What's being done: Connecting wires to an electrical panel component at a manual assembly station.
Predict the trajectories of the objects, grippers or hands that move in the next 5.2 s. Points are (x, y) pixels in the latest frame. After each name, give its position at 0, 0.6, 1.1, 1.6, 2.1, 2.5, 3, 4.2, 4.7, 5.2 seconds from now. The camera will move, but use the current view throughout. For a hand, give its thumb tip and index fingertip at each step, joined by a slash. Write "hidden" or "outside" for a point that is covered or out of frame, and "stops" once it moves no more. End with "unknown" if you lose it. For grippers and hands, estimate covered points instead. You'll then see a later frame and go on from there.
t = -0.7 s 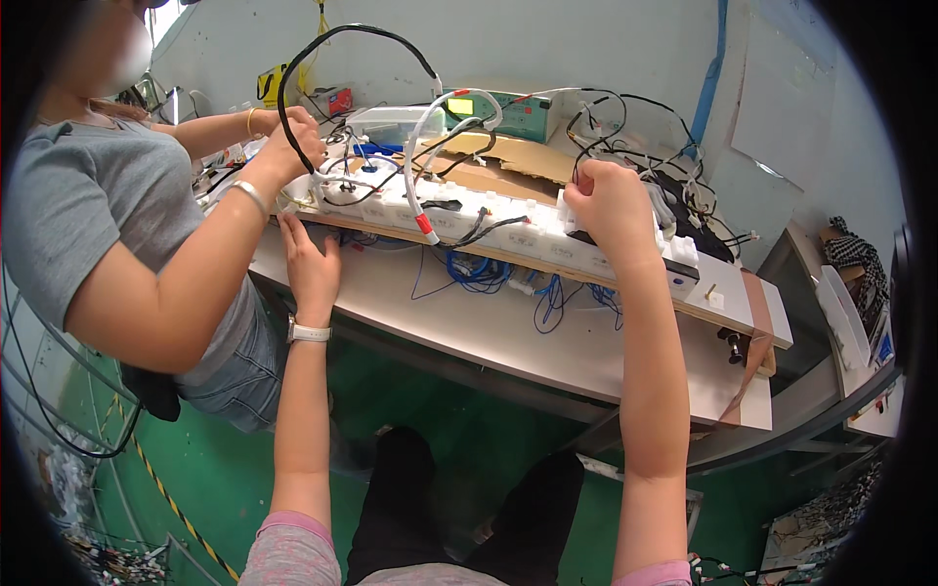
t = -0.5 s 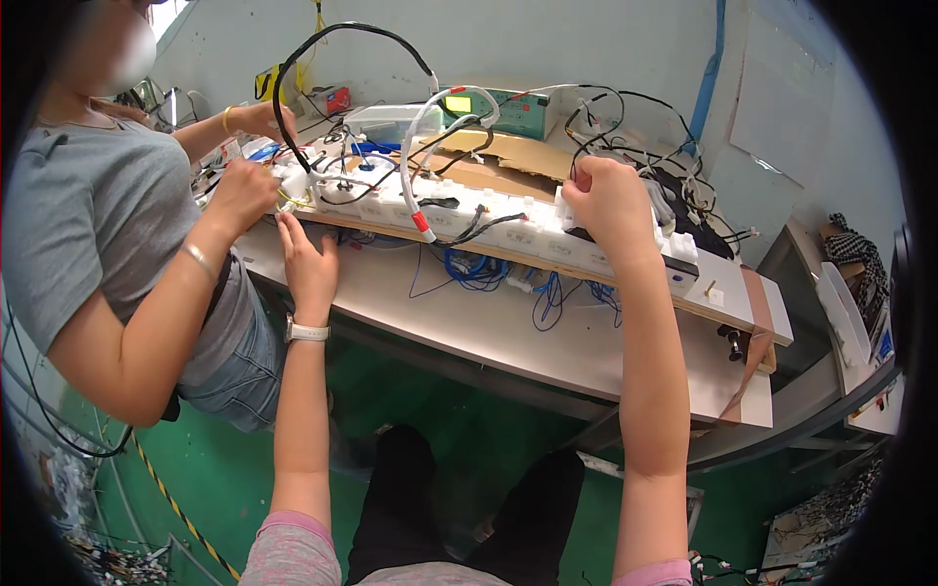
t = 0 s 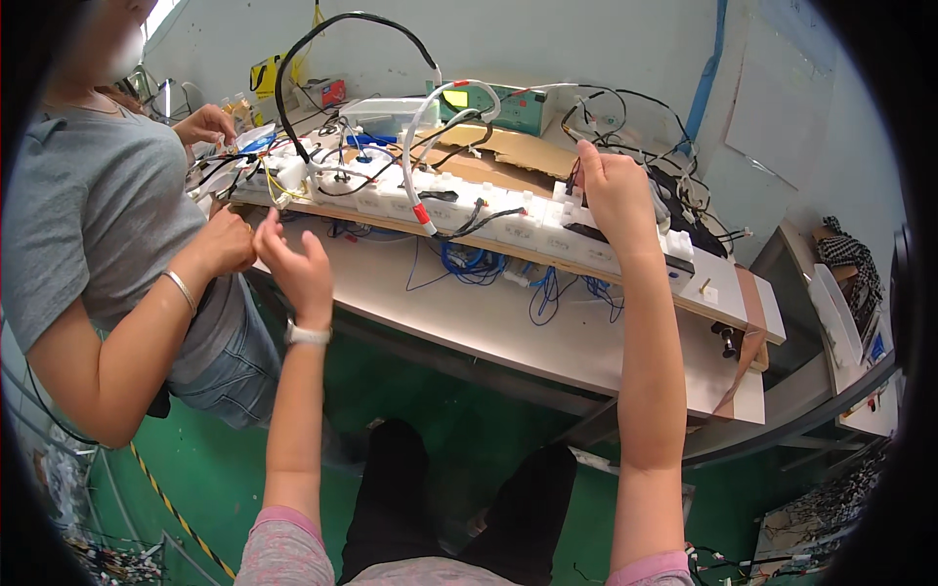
black and white wire harness: (415, 139) (413, 134) (426, 123) (423, 120) (417, 116) (414, 114) (408, 113) (429, 70) (352, 80) (388, 39)
left hand: (307, 234)/(273, 212) (571, 160)/(562, 155) (548, 183)/(544, 175) (561, 184)/(555, 171) (567, 185)/(546, 162) (561, 187)/(547, 161) (561, 185)/(554, 163) (369, 65)/(353, 47) (333, 85)/(337, 109) (287, 227)/(275, 227)
right hand: (572, 149)/(583, 181) (578, 155)/(577, 149) (571, 173)/(564, 165) (563, 174)/(561, 168) (572, 173)/(567, 169) (567, 176)/(564, 170) (565, 178)/(561, 174) (634, 209)/(652, 193) (430, 51)/(422, 72) unknown

